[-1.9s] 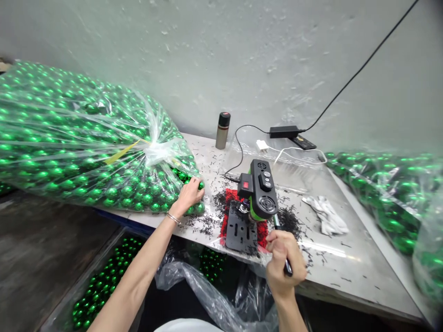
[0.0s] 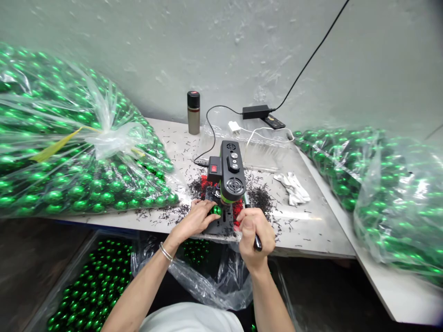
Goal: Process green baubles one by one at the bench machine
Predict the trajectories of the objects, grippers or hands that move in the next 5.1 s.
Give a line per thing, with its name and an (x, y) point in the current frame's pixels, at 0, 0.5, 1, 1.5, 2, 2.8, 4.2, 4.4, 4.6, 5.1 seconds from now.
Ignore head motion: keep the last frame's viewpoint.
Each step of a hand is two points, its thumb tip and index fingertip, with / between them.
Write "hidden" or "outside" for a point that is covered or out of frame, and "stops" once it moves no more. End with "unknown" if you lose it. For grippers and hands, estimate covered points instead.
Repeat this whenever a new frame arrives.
machine lever with black grip: (255, 236) (252, 238) (243, 238) (241, 235) (255, 234) (251, 234) (258, 232) (261, 228) (259, 230) (255, 236)
green bauble: (217, 211) (221, 211) (221, 212) (221, 211) (212, 232) hidden hidden hidden hidden hidden
green bauble: hidden hidden hidden hidden hidden (181, 193) (196, 198) (207, 203) (215, 206) (221, 210)
left hand: (219, 214)/(220, 207) (221, 215)/(221, 206) (221, 215)/(221, 206) (223, 214)/(222, 205) (197, 215)/(194, 198) (181, 198)/(180, 189) (197, 197)/(197, 194) (209, 202)/(208, 196) (217, 209)/(216, 200) (224, 214)/(222, 205)
right hand: (245, 219)/(238, 231) (245, 223)/(236, 233) (240, 232)/(232, 236) (237, 230)/(231, 237) (249, 216)/(240, 231) (246, 220)/(237, 230) (249, 213)/(241, 227) (250, 210)/(243, 226) (249, 212)/(240, 224) (246, 219)/(238, 229)

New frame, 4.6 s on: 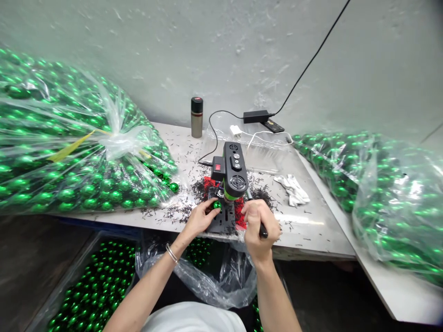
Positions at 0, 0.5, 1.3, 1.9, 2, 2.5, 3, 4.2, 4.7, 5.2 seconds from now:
machine lever with black grip: (260, 224) (256, 230) (244, 233) (255, 229) (254, 229) (254, 231) (260, 226) (243, 233) (259, 225) (254, 230)
green bauble: (217, 206) (223, 210) (223, 211) (212, 234) (205, 249) hidden hidden hidden hidden hidden
green bauble: (174, 188) (174, 188) (174, 188) (174, 188) (174, 188) (187, 188) (218, 206) (222, 210) (216, 220) hidden
left hand: (219, 209)/(218, 200) (226, 214)/(223, 205) (226, 215)/(223, 206) (208, 223)/(205, 206) (188, 204)/(190, 194) (190, 190)/(191, 186) (220, 211)/(218, 201) (224, 215)/(222, 205) (219, 230)/(218, 215) (169, 186)/(172, 186)
right hand: (251, 208)/(243, 219) (248, 214)/(240, 224) (240, 229)/(233, 232) (249, 214)/(241, 225) (248, 215)/(240, 228) (248, 215)/(240, 228) (251, 209)/(244, 222) (240, 228)/(232, 233) (252, 210)/(245, 225) (248, 216)/(240, 229)

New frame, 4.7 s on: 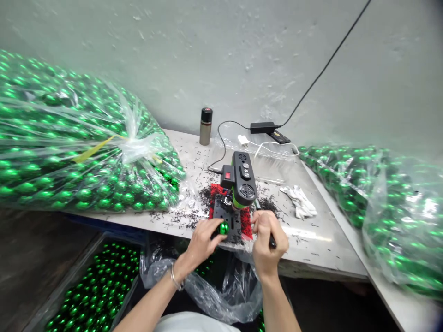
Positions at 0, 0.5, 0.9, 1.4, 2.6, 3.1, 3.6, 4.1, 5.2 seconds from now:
machine lever with black grip: (269, 235) (263, 240) (263, 240) (266, 240) (253, 244) (249, 242) (268, 235) (264, 240) (272, 232)
green bauble: hidden hidden (188, 189) (220, 213) (229, 220) (229, 218) (223, 235) hidden hidden
left hand: (226, 238)/(225, 222) (178, 191)/(181, 191) (192, 189)/(192, 184) (224, 214)/(223, 207) (231, 222)/(230, 214) (231, 222)/(230, 213) (226, 241)/(224, 222) (182, 185)/(183, 182) (225, 212)/(222, 205)
right hand: (262, 219)/(255, 234) (258, 225)/(249, 238) (257, 226)/(249, 238) (259, 223)/(251, 235) (251, 238)/(241, 241) (246, 236)/(239, 241) (261, 219)/(252, 231) (258, 224)/(249, 233) (263, 214)/(256, 230)

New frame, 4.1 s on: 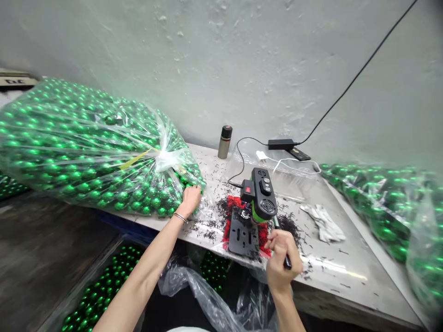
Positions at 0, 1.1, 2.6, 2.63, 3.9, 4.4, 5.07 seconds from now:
machine lever with black grip: (284, 255) (294, 246) (272, 260) (272, 260) (282, 255) (287, 254) (286, 256)
green bauble: hidden (236, 221) (246, 232) (246, 232) hidden hidden hidden
green bauble: hidden (208, 196) (208, 196) (208, 196) (208, 195) (234, 216) (248, 230)
left hand: (200, 194)/(201, 191) (242, 224)/(238, 217) (248, 238)/(248, 228) (248, 238)/(248, 228) (210, 197)/(207, 197) (233, 217)/(230, 213) (246, 235)/(245, 225)
right hand: (278, 238)/(268, 246) (284, 227)/(277, 242) (267, 253)/(259, 256) (267, 253)/(259, 256) (275, 241)/(268, 253) (278, 237)/(270, 247) (277, 239)/(270, 250)

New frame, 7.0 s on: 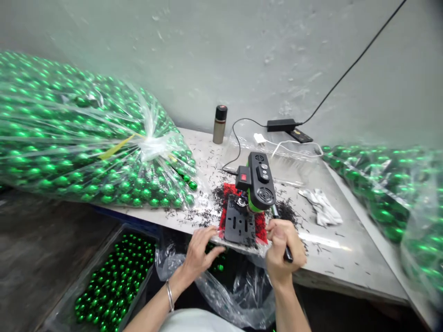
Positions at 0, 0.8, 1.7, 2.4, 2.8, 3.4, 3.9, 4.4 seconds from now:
machine lever with black grip: (285, 246) (283, 246) (283, 247) (269, 248) (268, 247) (277, 248) (283, 241) (281, 243)
green bauble: hidden (203, 188) (241, 219) (241, 219) (242, 219) (242, 218) (226, 267) hidden
left hand: (220, 242)/(218, 230) (205, 187)/(204, 185) (243, 223)/(241, 213) (244, 223)/(242, 214) (244, 224)/(242, 214) (245, 223)/(243, 213) (224, 259)/(227, 242) (196, 187)/(198, 185)
right hand: (276, 228)/(267, 240) (275, 228)/(267, 239) (273, 230)/(265, 241) (265, 241)/(255, 244) (265, 242)/(255, 245) (273, 233)/(263, 242) (275, 224)/(267, 237) (273, 226)/(266, 239)

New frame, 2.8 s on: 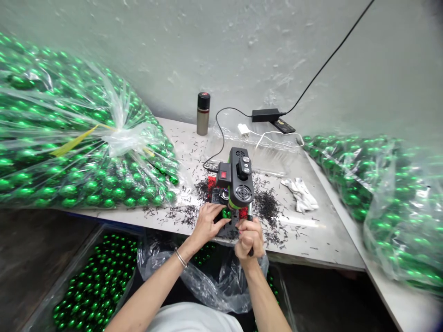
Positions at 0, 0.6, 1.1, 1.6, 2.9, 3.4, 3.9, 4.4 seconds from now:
machine lever with black grip: (251, 241) (258, 242) (263, 236) (261, 238) (271, 232) (267, 237) (252, 242) (250, 242)
green bauble: (226, 213) (227, 212) (210, 263) hidden hidden hidden hidden hidden
green bauble: hidden hidden hidden (177, 178) (215, 205) (224, 212) stops
left hand: (229, 218)/(227, 208) (229, 216)/(228, 206) (208, 254)/(211, 237) (179, 183)/(180, 181) (217, 206)/(215, 199) (226, 216)/(225, 206) (229, 218)/(229, 208) (229, 218)/(228, 208)
right hand: (247, 236)/(238, 239) (254, 228)/(245, 237) (255, 220)/(248, 232) (254, 221)/(246, 235) (261, 213)/(254, 230) (258, 219)/(250, 229) (248, 236)/(239, 239) (247, 237)/(238, 239)

